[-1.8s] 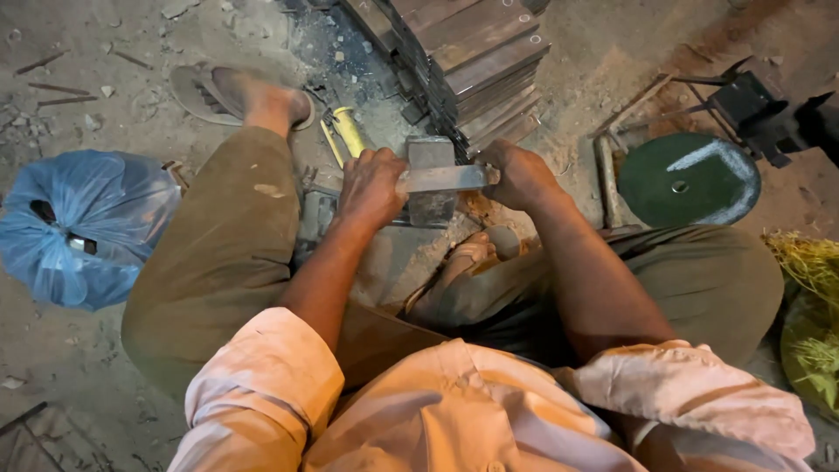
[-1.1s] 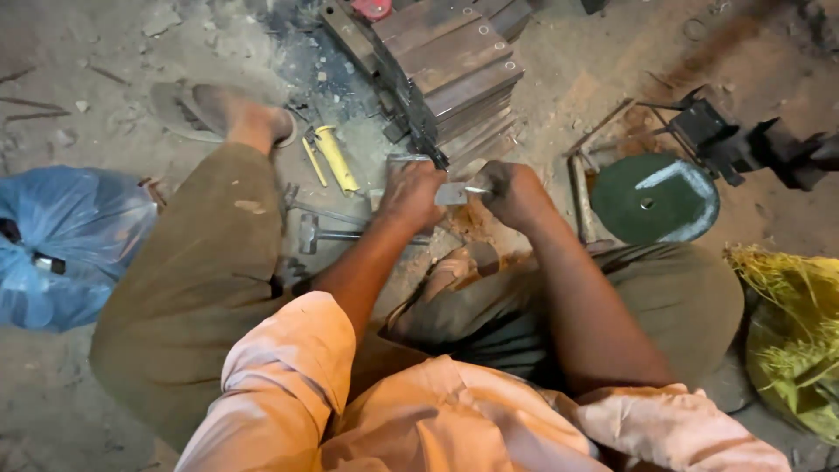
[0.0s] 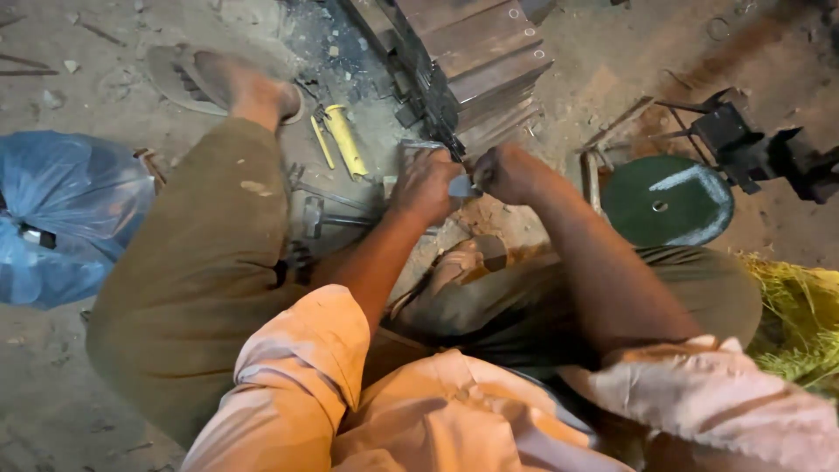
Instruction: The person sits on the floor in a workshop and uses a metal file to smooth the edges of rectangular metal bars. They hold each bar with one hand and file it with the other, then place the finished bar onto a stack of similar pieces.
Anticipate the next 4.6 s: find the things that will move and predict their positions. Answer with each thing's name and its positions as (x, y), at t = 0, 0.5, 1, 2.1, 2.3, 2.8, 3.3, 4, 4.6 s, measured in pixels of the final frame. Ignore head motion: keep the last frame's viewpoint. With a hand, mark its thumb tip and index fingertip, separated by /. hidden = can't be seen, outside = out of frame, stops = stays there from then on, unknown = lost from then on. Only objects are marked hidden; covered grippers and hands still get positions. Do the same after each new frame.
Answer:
grey metal template bar with a hole: (450, 187) hidden hidden hidden hidden (450, 186) (449, 186) (403, 160) (360, 239)
left hand: (454, 197)/(458, 178) (454, 187)/(454, 174) (462, 183)/(470, 174) (459, 188)/(453, 164) (453, 187)/(454, 165) (455, 191)/(467, 173) (455, 194)/(461, 172) (417, 186)/(405, 150) (368, 265)/(355, 229)
right hand: (480, 183)/(473, 183) (468, 181)/(472, 176) (479, 193)/(477, 186) (470, 182)/(474, 173) (470, 179)/(471, 179) (483, 202)/(473, 192) (509, 171)/(507, 161) (504, 164)/(513, 144) (444, 184)/(432, 177)

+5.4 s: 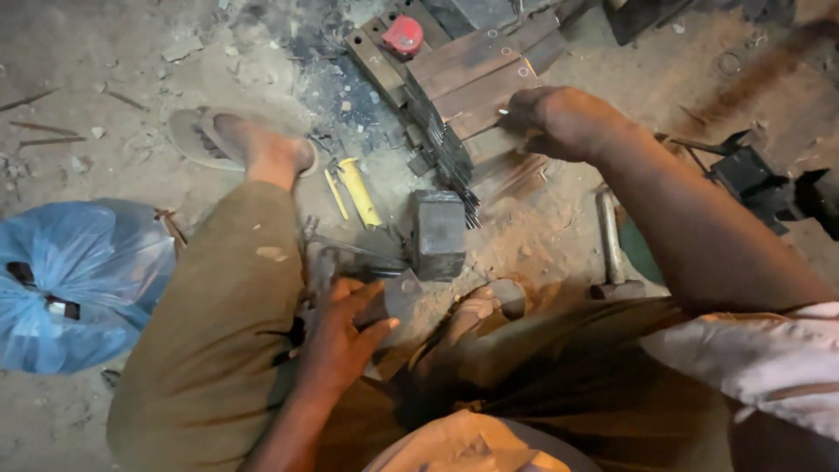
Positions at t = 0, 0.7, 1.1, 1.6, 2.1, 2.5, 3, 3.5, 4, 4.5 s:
grey metal template bar with a hole: (384, 302) (386, 305) (392, 314) (381, 344) (398, 362) (395, 363) (395, 336) (393, 297) (401, 288) (446, 226)
rusty flat metal bar: (496, 142) (520, 124) stops
rusty flat metal bar: hidden hidden hidden (526, 65) (528, 70) (531, 73) (651, 106) (466, 199) (427, 227) (448, 229)
small white chalk stick: (505, 113) (548, 120) (568, 123) hidden hidden hidden hidden hidden hidden hidden
left hand: (394, 326)/(380, 286) (394, 330)/(385, 293) (397, 337)/(392, 299) (377, 360)/(377, 329) (371, 337)/(369, 308) (378, 366)/(376, 339) (408, 333)/(402, 298) (399, 318)/(393, 284) (406, 309)/(401, 276) (442, 244)/(446, 216)
right hand: (526, 148)/(503, 122) (541, 148)/(554, 112) (564, 135)/(555, 112) (541, 90)/(547, 90) (526, 78)/(567, 56) (551, 71)/(549, 83) (671, 98)/(683, 103) (506, 187)/(504, 195) (457, 222)/(460, 240) (487, 225)/(493, 208)

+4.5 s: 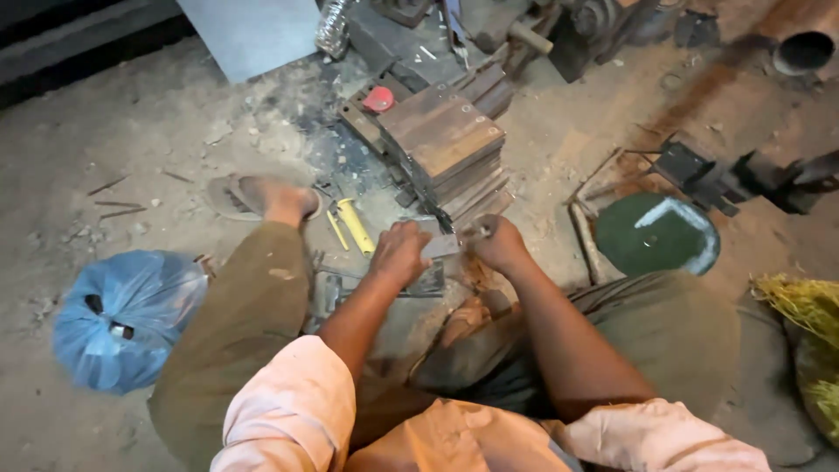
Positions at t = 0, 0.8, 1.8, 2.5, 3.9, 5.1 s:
rusty flat metal bar: (433, 249) (417, 258) (419, 255) (422, 256) (414, 254) (421, 254)
left hand: (428, 262)/(429, 238) (388, 266)/(393, 248) (383, 272)/(370, 238) (392, 268)/(388, 252) (387, 277)/(368, 240) (393, 259)/(398, 245)
right hand: (466, 241)/(471, 228) (460, 256)/(455, 236) (460, 261)/(465, 240) (462, 257)/(458, 233) (462, 258)/(464, 250) (462, 252)/(456, 233)

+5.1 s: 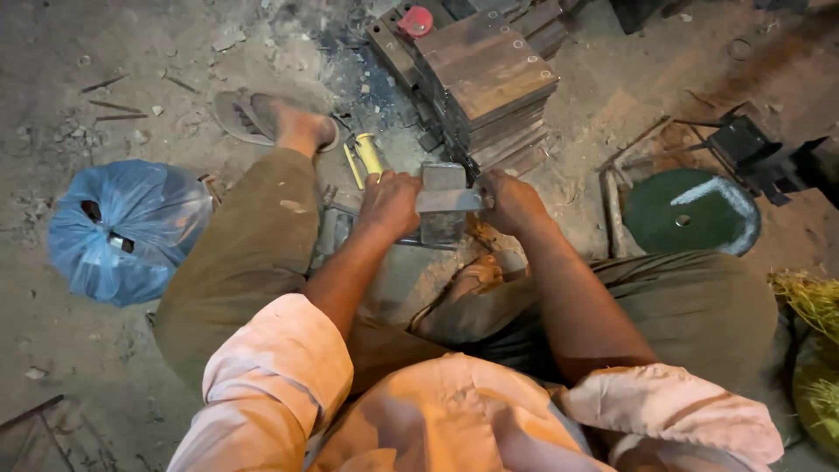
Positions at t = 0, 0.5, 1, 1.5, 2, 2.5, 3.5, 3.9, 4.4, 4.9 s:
grey metal template bar with a hole: (440, 201) (459, 201) (457, 203) (460, 204) (465, 203) hidden hidden (466, 202) stops
small white chalk stick: hidden (493, 190) (482, 203) (484, 200) hidden hidden hidden hidden hidden hidden
left hand: (410, 206)/(417, 192) (471, 212)/(472, 188) (461, 203)/(472, 186) (469, 209)/(473, 190) (472, 208)/(477, 188) (467, 195)/(467, 189) (473, 204)/(478, 192) (470, 210)/(476, 190) (471, 191)/(473, 184) (467, 192)/(469, 183)
right hand: (484, 208)/(480, 187) (502, 194)/(507, 186) (489, 208)/(484, 197) (487, 198)/(489, 194) (491, 200)/(484, 197) (491, 200)/(494, 196) (485, 202)/(487, 198) stops

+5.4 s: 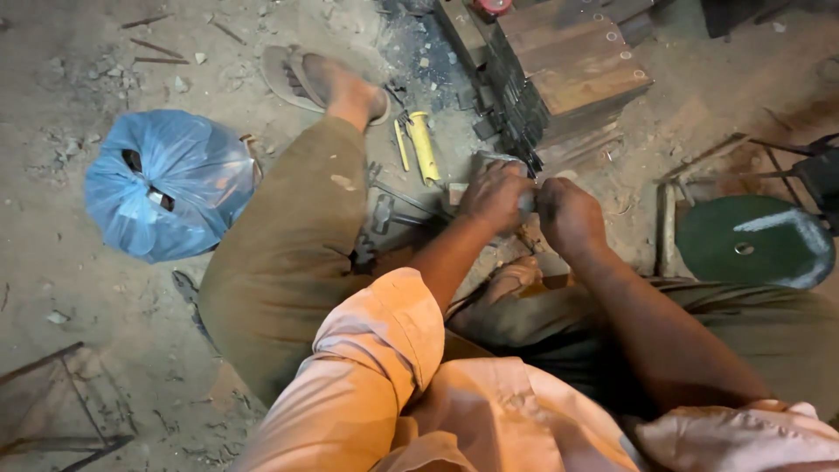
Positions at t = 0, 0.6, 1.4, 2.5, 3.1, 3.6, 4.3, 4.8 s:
grey metal template bar with a hole: (519, 201) (512, 199) (512, 192) (436, 244) (454, 257) (450, 265) (451, 267) (439, 269)
rusty flat metal bar: (492, 197) (488, 199) (504, 198) (526, 97) (541, 21) (538, 23) (542, 18) (555, 9)
left hand: (522, 200)/(536, 186) (519, 210)/(528, 186) (510, 209)/(511, 179) (449, 263)/(434, 227) (450, 266)/(441, 239) (453, 282)/(445, 255) (454, 289)/(449, 262) (451, 284)/(438, 256)
right hand: (544, 200)/(544, 200) (534, 202)/(535, 201) (584, 175)/(581, 175) (544, 125)/(540, 91) (564, 35)/(547, 10) (568, 40)/(545, 11) (560, 44)/(541, 17) (720, 3)/(720, 6)

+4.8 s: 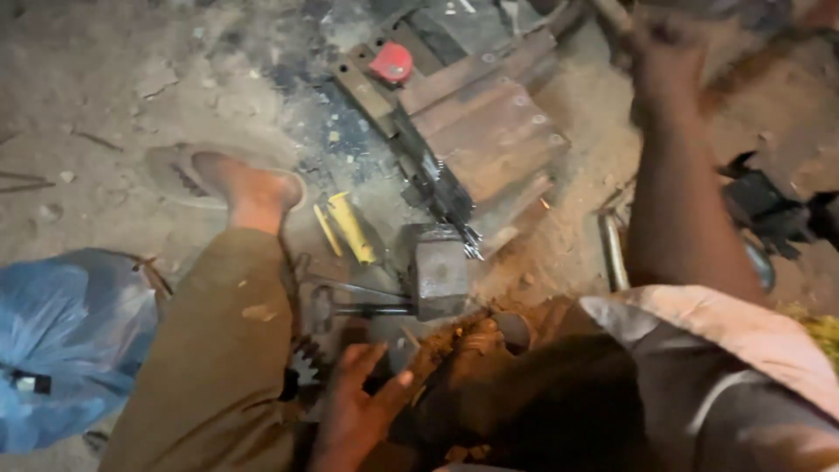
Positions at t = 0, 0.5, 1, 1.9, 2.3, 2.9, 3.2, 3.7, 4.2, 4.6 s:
grey metal template bar with a hole: (389, 363) (387, 353) (385, 358) (389, 391) (392, 388) (398, 345) (393, 342) (417, 289) (435, 264) (432, 266)
dark flat metal bar: hidden hidden (523, 84) (525, 87) (527, 91) (662, 153) (488, 248) (448, 255) (438, 267) (432, 268)
left hand: (406, 380)/(386, 348) (404, 365)/(383, 338) (400, 377)/(382, 347) (394, 404)/(374, 376) (392, 401)/(378, 372) (416, 362)/(398, 327) (411, 360)/(398, 326) (432, 305)/(422, 272) (413, 286)/(415, 252) (395, 287)/(397, 257)
right hand: (615, 37)/(616, 39) (588, 166)/(592, 169) (560, 109)/(568, 95) (536, 82)/(544, 79) (545, 71)/(562, 70) (688, 114)/(709, 112) (537, 219)/(541, 225) (469, 253)/(471, 260) (476, 283)/(478, 243) (471, 275)/(471, 244)

